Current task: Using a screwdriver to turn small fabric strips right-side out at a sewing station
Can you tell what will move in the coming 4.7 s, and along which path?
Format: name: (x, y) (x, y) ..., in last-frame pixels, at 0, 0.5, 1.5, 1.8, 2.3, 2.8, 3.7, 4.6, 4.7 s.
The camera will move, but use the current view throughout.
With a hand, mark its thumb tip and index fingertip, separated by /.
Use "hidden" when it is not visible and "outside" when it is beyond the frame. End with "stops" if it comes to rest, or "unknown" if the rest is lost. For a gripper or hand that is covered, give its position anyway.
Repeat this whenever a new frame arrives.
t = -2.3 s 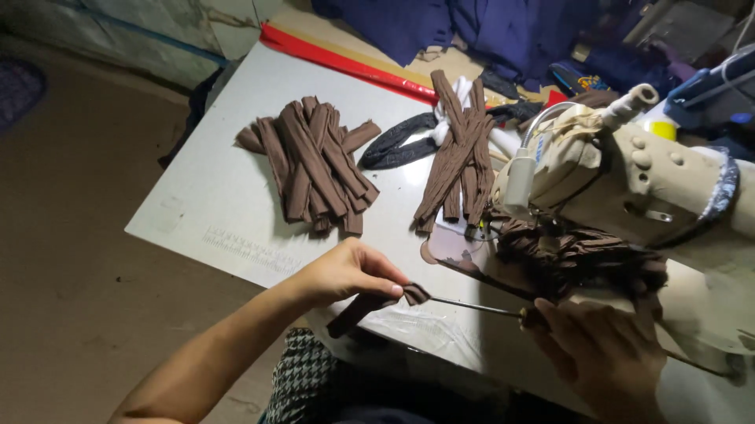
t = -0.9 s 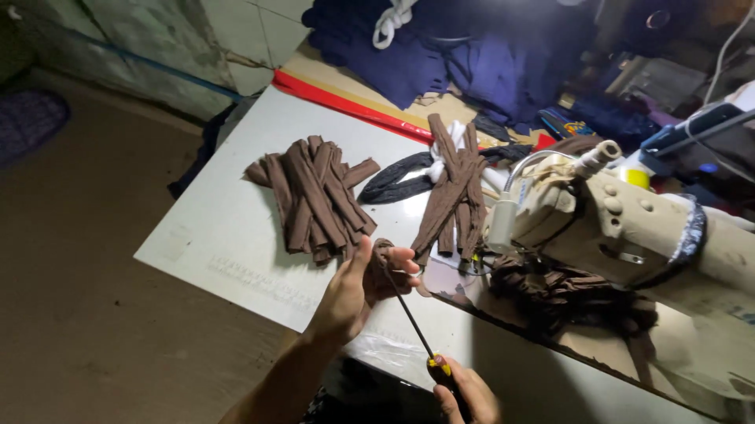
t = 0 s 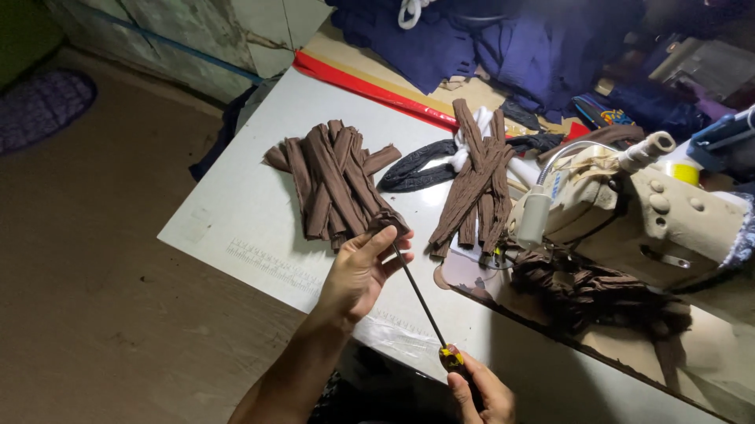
screwdriver with yellow and black handle: (438, 333) (453, 342) (469, 348) (466, 348) (482, 359) (465, 352) (470, 375) (465, 358) (466, 359)
brown fabric strip: (387, 228) (398, 234) (420, 237) (420, 241) (425, 247) (422, 250) (423, 264) (403, 245) (405, 244)
left hand: (392, 231)/(396, 229) (414, 261)/(414, 246) (420, 240)/(426, 240) (424, 241)/(427, 241) (443, 257)/(439, 256) (430, 258)/(433, 260) (431, 269)/(436, 277) (417, 250)/(416, 254) (419, 249)/(422, 255)
right hand: (452, 375)/(453, 349) (469, 386)/(470, 361) (487, 390)/(486, 368) (486, 390)/(484, 367) (499, 403)/(497, 376) (482, 391)/(479, 368) (484, 403)/(483, 392) (486, 399)/(482, 371) (486, 401)/(484, 373)

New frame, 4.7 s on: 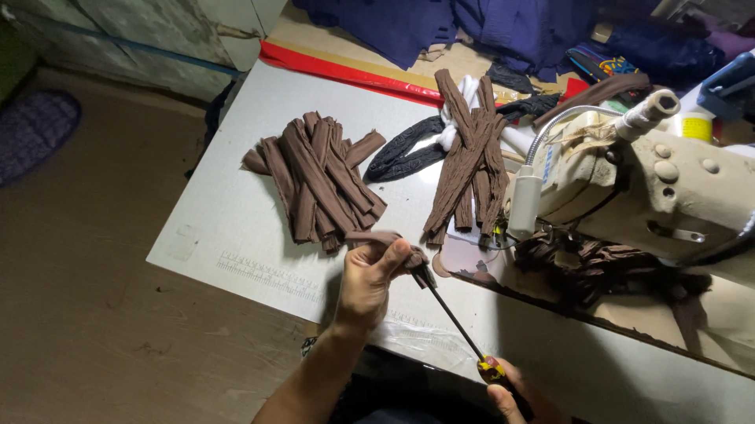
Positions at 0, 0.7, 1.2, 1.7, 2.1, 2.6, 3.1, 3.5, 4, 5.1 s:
screwdriver with yellow and black handle: (473, 346) (477, 347) (487, 349) (475, 344) (465, 331) (459, 343) (441, 345) (452, 334) (457, 333) (433, 334)
brown fabric strip: (389, 244) (408, 245) (436, 250) (410, 252) (394, 233) (396, 245) (376, 240) (389, 254) (417, 285) (389, 286)
left hand: (405, 247)/(409, 253) (414, 245)/(419, 242) (423, 252)/(426, 248) (415, 243)/(423, 246) (416, 243)/(427, 228) (396, 245)/(424, 264) (392, 252)/(426, 273) (415, 273)/(439, 309) (431, 280)/(450, 304) (387, 251)/(422, 255)
right hand: (496, 388)/(492, 358) (501, 386)/(494, 362) (508, 392)/(507, 363) (494, 382)/(489, 355) (483, 372)/(464, 354) (469, 378)/(468, 354) (452, 376)/(428, 362) (460, 361)/(445, 375) (466, 357)/(453, 351) (454, 359)/(430, 360)

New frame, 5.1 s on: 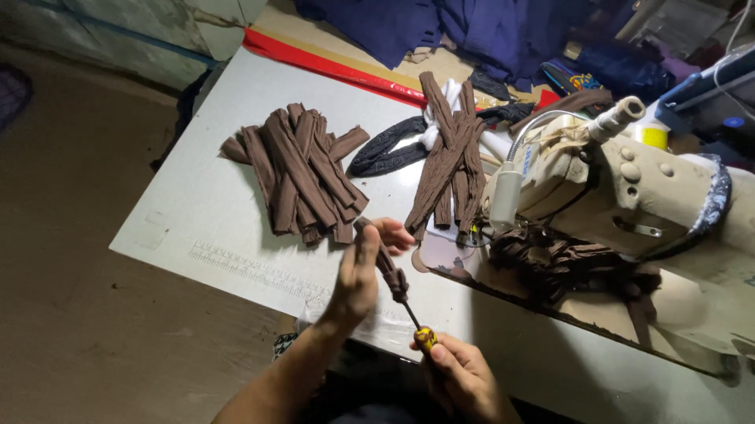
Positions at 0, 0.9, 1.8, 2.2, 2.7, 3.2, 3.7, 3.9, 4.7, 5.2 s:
screwdriver with yellow and black handle: (415, 322) (414, 333) (685, 394) (501, 358) (431, 332) (430, 339) (451, 332) (500, 338) (541, 317) (549, 321)
brown fabric strip: (385, 261) (369, 246) (502, 343) (445, 330) (433, 161) stops
brown fabric strip: hidden hidden hidden hidden hidden (332, 179) (342, 282) (378, 281) (399, 282) (404, 289)
left hand: (378, 235)/(410, 240) (361, 239)/(377, 238) (366, 323)/(349, 332) (430, 377)/(434, 369) (455, 136)/(466, 103) (329, 178)/(349, 183) (355, 263)/(359, 249) (383, 271)/(389, 265) (398, 279)/(406, 279) (408, 285)/(415, 285)
right hand: (435, 345)/(411, 347) (438, 362)/(416, 359) (544, 377)/(591, 385) (447, 368)/(461, 362) (409, 364)/(416, 345) (419, 367)/(412, 363) (463, 366)/(459, 336) (519, 354)/(523, 332) (566, 329)/(577, 308) (578, 346)/(589, 319)

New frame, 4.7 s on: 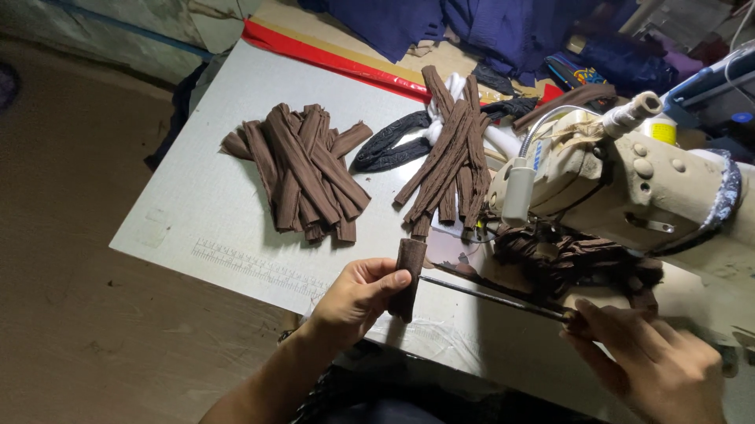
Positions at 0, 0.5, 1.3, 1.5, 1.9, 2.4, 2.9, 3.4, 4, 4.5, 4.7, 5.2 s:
screwdriver with yellow and black handle: (549, 313) (559, 317) (585, 329) (583, 341) (574, 338) (527, 335) (451, 308) (414, 326) (421, 318) (416, 320) (422, 319) (410, 329)
brown fabric strip: (407, 279) (411, 286) (431, 312) (418, 324) (422, 323) (417, 309) (368, 226) (371, 219) (405, 240) (396, 241) (414, 250) (378, 230)
left hand: (406, 277)/(414, 276) (417, 283)/(424, 283) (448, 315)/(468, 297) (448, 315)/(448, 317) (471, 323)/(472, 327) (446, 318)/(450, 315) (368, 231)/(396, 237) (363, 236)/(398, 249) (400, 248)/(426, 273) (382, 231)/(418, 240) (404, 254)/(435, 269) (397, 265)/(424, 270)
right hand: (574, 325)/(585, 304) (587, 342)/(600, 316) (615, 347)/(627, 314) (614, 359)/(620, 326) (599, 353)/(606, 324) (542, 356)/(542, 332) (463, 344)/(468, 312) (423, 360)/(410, 348) (429, 349)/(411, 345) (426, 353)/(406, 347) (429, 349)/(410, 345) (428, 353)/(406, 365)

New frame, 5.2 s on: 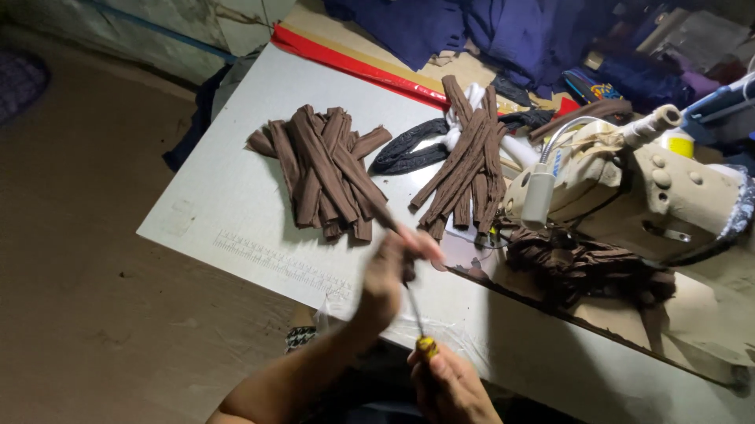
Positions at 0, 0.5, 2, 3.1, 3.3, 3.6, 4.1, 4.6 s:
screwdriver with yellow and black handle: (420, 327) (430, 341) (460, 336) (559, 313) stops
brown fabric strip: (392, 230) (270, 181) (461, 155) stops
brown fabric strip: (359, 177) (359, 177) (361, 177) (408, 259) (414, 279) (416, 259) (421, 265) (422, 268)
left hand: (412, 261)/(437, 268) (319, 203)/(338, 216) (371, 170)/(388, 166) (412, 264)/(415, 243) (418, 261)/(415, 234) (420, 257)/(414, 233) (425, 259)/(417, 240) (426, 262)/(418, 246)
right hand: (437, 351)/(414, 362) (436, 381)/(427, 375) (446, 378)/(455, 364) (592, 336)/(603, 311) (588, 322)/(597, 305) stops

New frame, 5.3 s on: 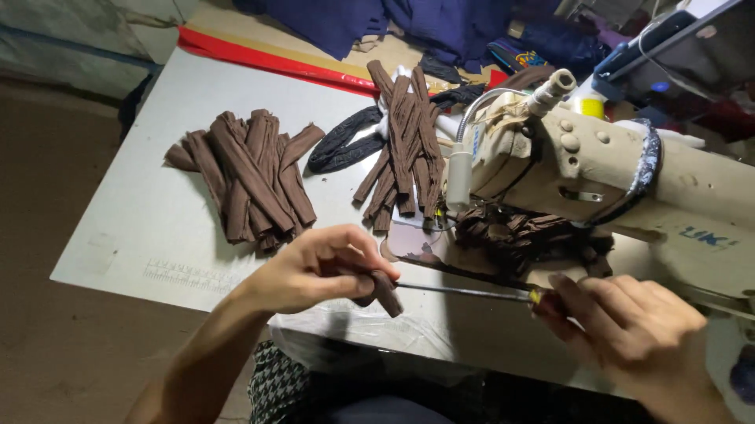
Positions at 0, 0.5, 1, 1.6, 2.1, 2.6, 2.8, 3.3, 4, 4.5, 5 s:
screwdriver with yellow and black handle: (513, 296) (513, 291) (477, 282) (407, 280) (383, 312) (394, 304) (380, 307) (398, 304) (372, 319) (499, 325) (463, 333)
brown fabric strip: (377, 286) (398, 288) (374, 274) (320, 206) (353, 238) (374, 248) (340, 240) (375, 245) (248, 208) (395, 351) (382, 291)
left hand: (373, 290)/(379, 269) (421, 290)/(426, 284) (398, 277)/(407, 278) (317, 205)/(345, 215) (345, 254)/(375, 270) (379, 266)/(398, 287) (324, 228)/(359, 236) (371, 253)/(397, 266) (242, 207)/(263, 205) (337, 351)/(336, 353) (391, 296)/(386, 304)
right hand: (541, 301)/(556, 279) (536, 303)/(551, 280) (496, 298)/(502, 276) (424, 312)/(420, 288) (389, 330)/(374, 334) (395, 323)/(382, 323) (395, 332)/(376, 341) (407, 329)/(391, 339) (396, 351)/(384, 353) (436, 350)/(454, 349) (421, 353)/(444, 354)

